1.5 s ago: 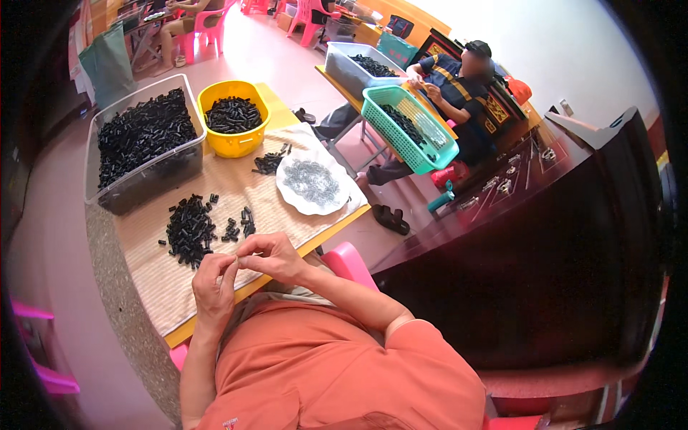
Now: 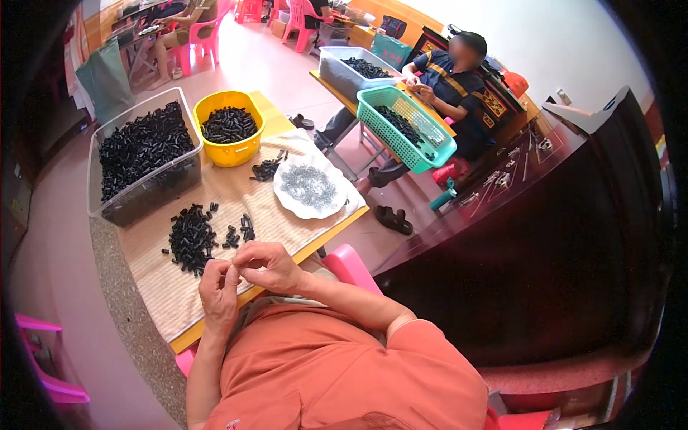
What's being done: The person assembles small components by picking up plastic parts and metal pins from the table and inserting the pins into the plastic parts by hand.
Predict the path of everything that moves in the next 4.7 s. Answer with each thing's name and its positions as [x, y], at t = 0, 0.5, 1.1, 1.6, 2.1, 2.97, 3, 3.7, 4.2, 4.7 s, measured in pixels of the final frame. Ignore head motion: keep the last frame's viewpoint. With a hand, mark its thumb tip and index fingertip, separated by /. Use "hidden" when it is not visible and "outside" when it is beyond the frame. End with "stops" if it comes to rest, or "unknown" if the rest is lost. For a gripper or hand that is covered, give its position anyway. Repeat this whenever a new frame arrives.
left hand: [234, 267]/[234, 271] [233, 264]/[235, 274] [224, 258]/[231, 264] [222, 257]/[227, 259] stops
right hand: [242, 272]/[236, 267] [243, 272]/[238, 269] [244, 215]/[243, 211] [238, 226]/[230, 219] [238, 257]/[230, 250] [256, 205]/[253, 201] [257, 207]/[253, 202] [254, 223]/[246, 215] [246, 228]/[233, 222] [240, 241]/[234, 230]

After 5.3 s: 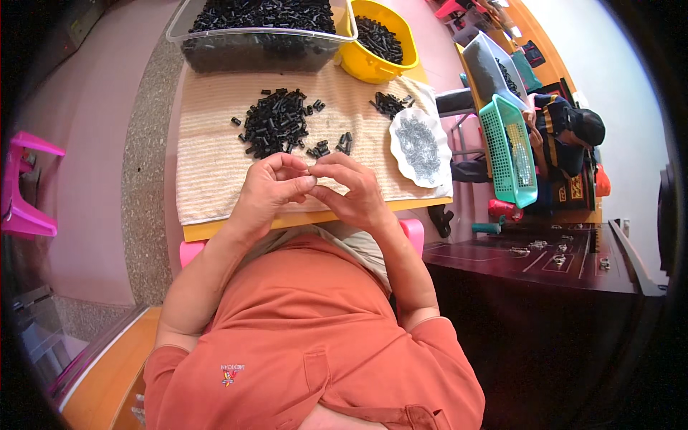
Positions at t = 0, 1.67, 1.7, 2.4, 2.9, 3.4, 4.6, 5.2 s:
left hand: [311, 177]/[306, 168] [310, 176]/[307, 170] [310, 176]/[307, 170] [313, 179]/[311, 173] [313, 177]/[311, 173] [314, 180]/[309, 173] [315, 185]/[315, 180] [314, 185]/[313, 180]
right hand: [313, 189]/[314, 170] [314, 189]/[320, 173] [315, 189]/[320, 173] [319, 190]/[324, 175] [323, 182]/[324, 175] [317, 194]/[321, 176] [429, 181]/[432, 174] [435, 180]/[433, 175]

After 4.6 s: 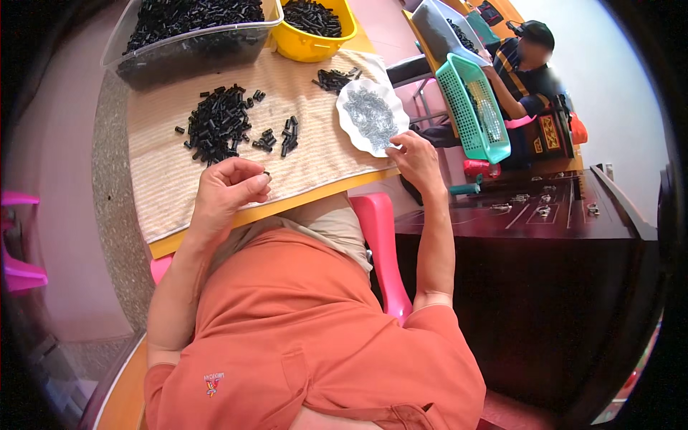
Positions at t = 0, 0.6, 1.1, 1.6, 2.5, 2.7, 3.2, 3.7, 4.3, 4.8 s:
small black plastic part: [267, 174] [265, 174] [266, 173] hidden hidden [268, 175] [276, 181] [283, 189] [283, 191] [272, 176]
tiny metal pin: hidden hidden hidden hidden hidden [374, 155] [342, 161] [286, 185] hidden hidden
right hand: [390, 151]/[392, 142] [395, 149]/[393, 144] [390, 144]/[388, 145] [380, 159]/[380, 151] [375, 159]/[376, 152] [378, 157]/[379, 151] [344, 165]/[343, 158] [293, 192]/[288, 190] [289, 198]/[282, 182] [295, 158]/[292, 145]

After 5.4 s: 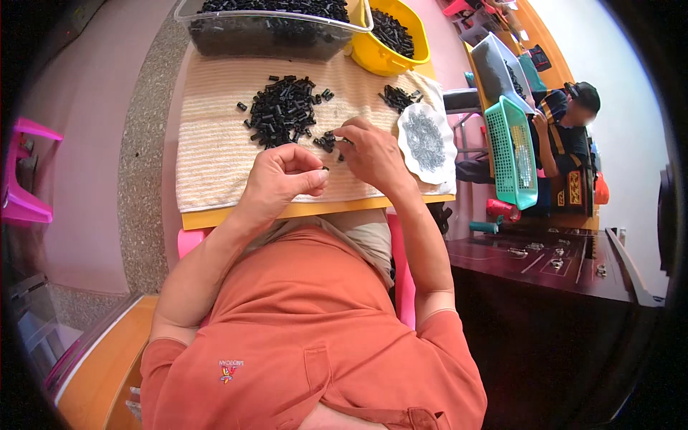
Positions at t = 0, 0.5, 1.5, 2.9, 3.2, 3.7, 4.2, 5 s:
small black plastic part: [325, 169] [324, 166] [312, 152] [300, 140] [294, 136] [293, 135] [295, 137] [305, 145]
left hand: [322, 174]/[318, 169] [320, 171]/[320, 163] [310, 156]/[310, 150] [299, 147]/[297, 138] [291, 142]/[290, 133] [290, 140]/[289, 132] [294, 142]/[291, 134] [304, 149]/[303, 143]
right hand: [342, 145]/[340, 135] [343, 143]/[340, 132] [336, 151]/[337, 144] [321, 149]/[321, 139] [318, 142]/[319, 132] [316, 135]/[313, 126] [323, 133]/[317, 120] [325, 155]/[320, 152]

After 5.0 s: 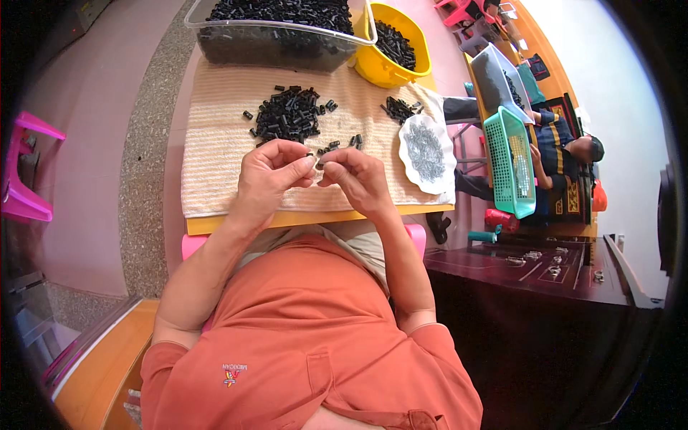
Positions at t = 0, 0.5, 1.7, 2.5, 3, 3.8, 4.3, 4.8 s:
small black plastic part: [310, 155] [310, 155] [318, 162] [320, 165] [323, 170] [332, 182] [336, 204] hidden
small black plastic part: [319, 166] [319, 160] [339, 158] [341, 166] [340, 165] [337, 182] [340, 204] hidden
left hand: [309, 159]/[308, 153] [309, 159]/[309, 154] [316, 167]/[315, 160] [318, 169]/[318, 163] [323, 175]/[323, 169] [331, 188]/[330, 177] [334, 209]/[330, 187] [332, 214]/[330, 192]
right hand: [328, 165]/[323, 162] [325, 161]/[317, 158] [346, 160]/[341, 155] [348, 168]/[342, 161] [350, 165]/[339, 164] [344, 178]/[338, 178] [344, 196]/[341, 197] [336, 206]/[333, 206]

